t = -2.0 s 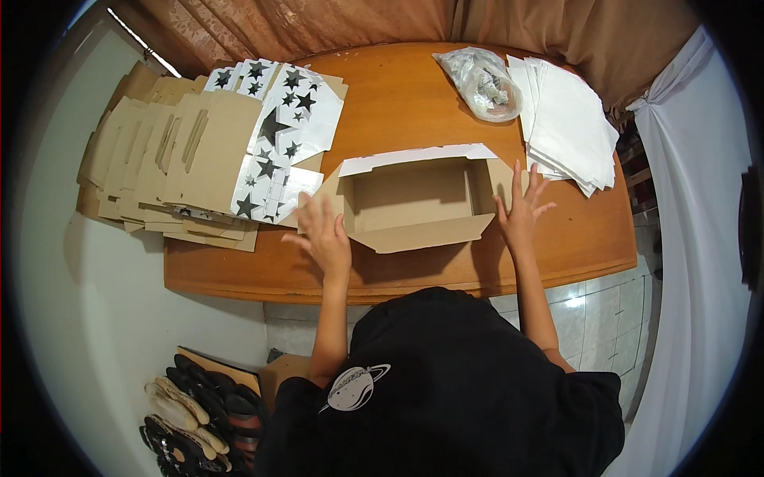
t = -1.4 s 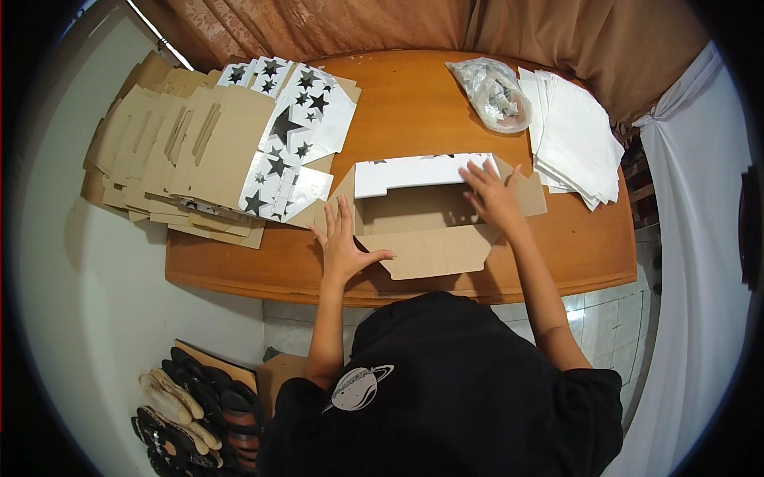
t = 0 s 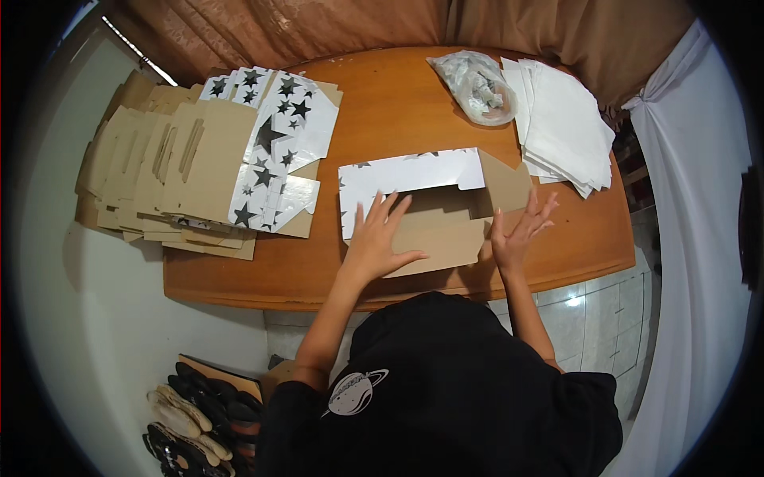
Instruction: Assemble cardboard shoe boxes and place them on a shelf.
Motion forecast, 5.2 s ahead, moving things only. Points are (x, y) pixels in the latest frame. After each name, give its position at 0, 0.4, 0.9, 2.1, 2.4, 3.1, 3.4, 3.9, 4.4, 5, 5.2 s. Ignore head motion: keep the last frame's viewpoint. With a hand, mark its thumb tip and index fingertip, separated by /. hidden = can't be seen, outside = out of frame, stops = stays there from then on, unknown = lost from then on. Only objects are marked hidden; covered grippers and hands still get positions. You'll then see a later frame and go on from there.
star-patterned cardboard shoe box: (420, 209) (419, 207) (416, 207) (412, 196) (414, 196) (415, 149) (415, 183) (439, 155) (418, 186) (433, 165) (431, 163)
left hand: (423, 253)/(403, 200) (429, 267)/(427, 189) (431, 265)/(427, 188) (361, 223)/(330, 203) (361, 221)/(319, 204) (302, 195)/(317, 175) (338, 193)/(342, 197) (361, 164)/(364, 140) (405, 151)/(381, 152) (386, 199)/(371, 166) (378, 197)/(374, 159)
right hand: (499, 212)/(521, 189) (460, 240)/(494, 198) (434, 243)/(447, 203) (467, 205)/(478, 182) (467, 206)/(499, 174) (519, 179)/(512, 156) (494, 193)/(494, 175) (443, 228)/(440, 199) (472, 200)/(486, 165) (421, 244)/(409, 232) (454, 221)/(448, 208)

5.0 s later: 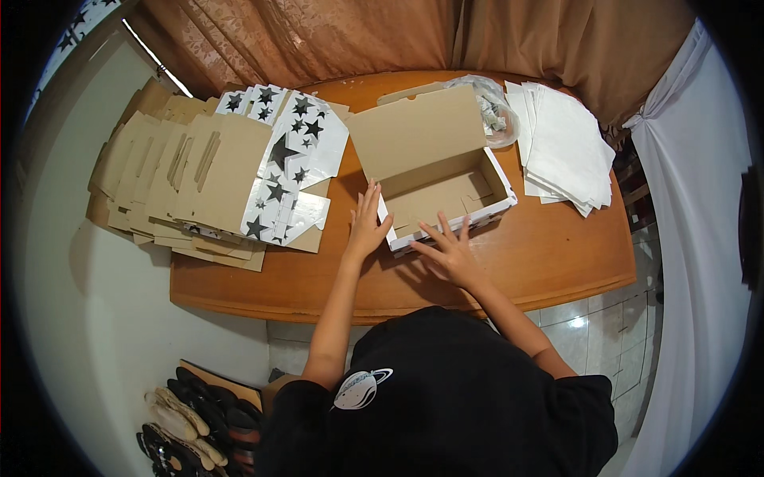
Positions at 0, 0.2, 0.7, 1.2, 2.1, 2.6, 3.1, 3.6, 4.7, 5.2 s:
star-patterned cardboard shoe box: (437, 185) (435, 183) (427, 184) (427, 184) (427, 184) (427, 184) (427, 184) (427, 184) (429, 230) (427, 231)
white tissue paper sheet: (571, 143) (571, 143) (571, 143) (575, 143) (568, 192) (529, 159) (433, 160) (429, 205) (422, 212) (424, 213)
left hand: (392, 217)/(378, 185) (384, 215)/(381, 179) (473, 207)/(467, 175) (546, 207)/(548, 176) (546, 180)/(525, 162) (496, 158)/(475, 128) (388, 185)/(383, 160) (386, 237)/(382, 210) (418, 285)/(432, 258) (433, 271)/(455, 242)
right hand: (424, 260)/(413, 248) (456, 239)/(451, 226) (494, 229)/(496, 208) (558, 200)/(563, 180) (556, 249)/(554, 237) (549, 210)/(564, 186) (477, 185)/(472, 165) (478, 233)/(473, 212) (468, 215)/(462, 183) (483, 212)/(470, 183)

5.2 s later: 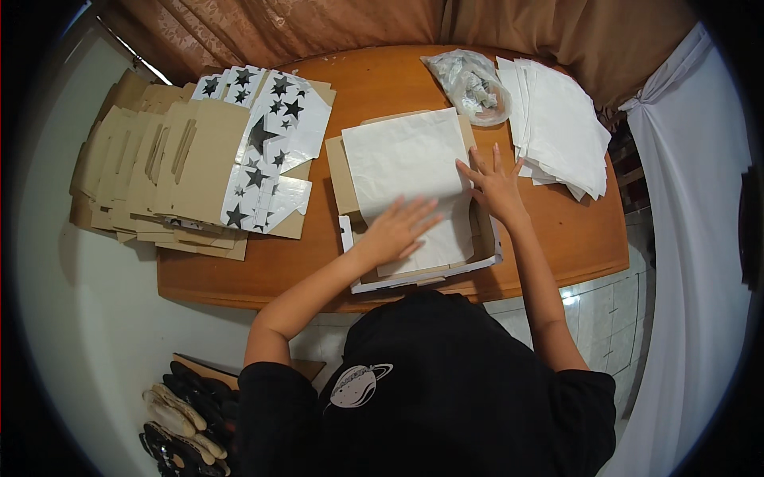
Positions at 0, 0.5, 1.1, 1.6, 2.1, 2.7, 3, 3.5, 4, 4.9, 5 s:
white tissue paper sheet: (409, 196) (411, 202) (409, 206) (414, 200) (414, 200) (414, 200) (414, 200) (409, 199) (416, 214) (416, 235) (416, 235)
small silica gel packet: hidden hidden hidden hidden (464, 127) (470, 124) (368, 247) (368, 247) (368, 247) hidden hidden
left hand: (420, 257)/(443, 227) (396, 242)/(415, 213) (396, 279)/(417, 235) (439, 196)/(443, 178) (462, 117)/(461, 112) (449, 106)/(452, 90) (349, 170)/(348, 153) (342, 184)/(337, 174) (353, 191)/(354, 183) (375, 244)/(352, 218) (381, 246)/(355, 218)
right hand: (472, 194)/(459, 164) (440, 249)/(418, 226) (452, 266)/(421, 231) (465, 195)/(456, 179) (475, 118)/(476, 111) (480, 109)/(481, 104) (402, 221)/(398, 195) (461, 162)/(475, 146) (479, 186)/(468, 181) (472, 233)/(483, 204) (467, 240)/(482, 209)

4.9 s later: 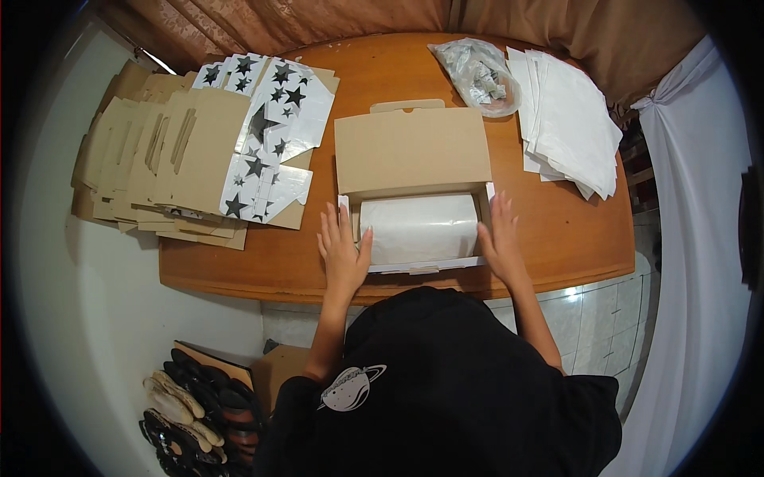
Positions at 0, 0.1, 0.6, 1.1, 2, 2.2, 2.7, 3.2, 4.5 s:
star-patterned cardboard shoe box: (417, 197) (417, 197) (412, 174) (415, 196) (413, 193) (415, 193) (415, 193) (413, 191) (398, 205)
left hand: (375, 237)/(352, 210) (381, 239)/(355, 209) (338, 163)/(332, 153) (310, 201)/(345, 190) (382, 238)/(352, 211) (404, 244)/(400, 227) (410, 237)/(407, 228) (386, 202)/(382, 177) (435, 261)/(442, 253)
right hand: (476, 230)/(488, 199) (470, 235)/(487, 204) (478, 157)/(489, 135) (502, 189)/(484, 177) (458, 228)/(466, 200) (430, 237)/(428, 214) (424, 232)/(421, 219) (420, 236)/(420, 215) (480, 209)/(483, 178)

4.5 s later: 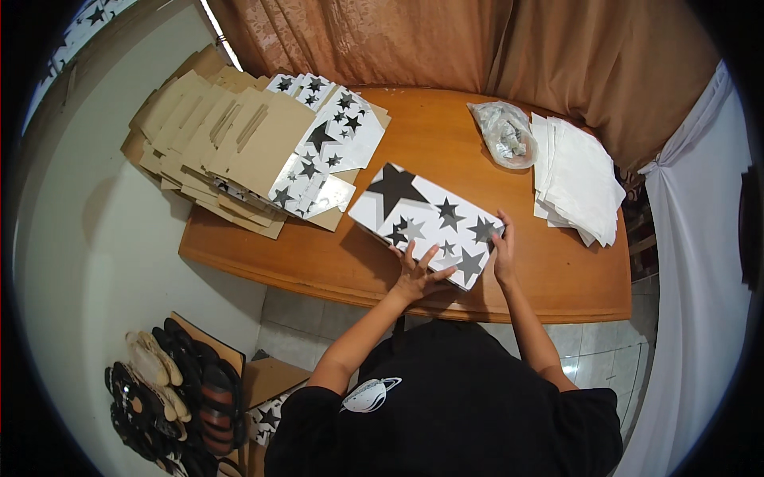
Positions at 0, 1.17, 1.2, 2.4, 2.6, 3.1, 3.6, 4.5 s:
star-patterned cardboard shoe box: (426, 224) (103, 78) (81, 86) hidden hidden hidden hidden hidden
star-patterned cardboard shoe box: (298, 149) (298, 149) (298, 149) (298, 149) (298, 149) (298, 149) (303, 151) (464, 212)
left hand: (449, 278)/(456, 268) (174, 214)/(108, 191) (153, 211)/(82, 192) unknown
right hand: (493, 236)/(498, 213) (237, 133)/(218, 80) (212, 127)/(187, 70) unknown

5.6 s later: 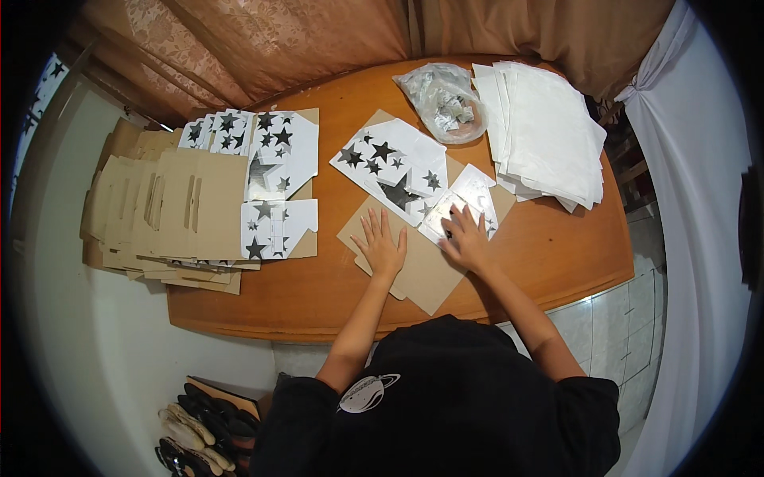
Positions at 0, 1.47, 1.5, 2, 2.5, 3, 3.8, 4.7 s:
star-patterned cardboard shoe box: (418, 209) (414, 206) (410, 207) (405, 210) (410, 220) (408, 218) (406, 216) (410, 224)
left hand: (403, 232)/(382, 211) (379, 251)/(341, 252) (378, 252)/(340, 254) (332, 230)/(284, 231) (345, 244)/(331, 216) (344, 254)/(334, 220) (344, 250)/(331, 223) (358, 287)/(333, 280)
right hand: (442, 242)/(447, 220) (476, 235)/(471, 221) (474, 231)/(469, 218) (470, 212)/(465, 206) (482, 235)/(475, 221) (492, 231)/(484, 203) (481, 222)/(476, 195) (480, 261)/(484, 238)

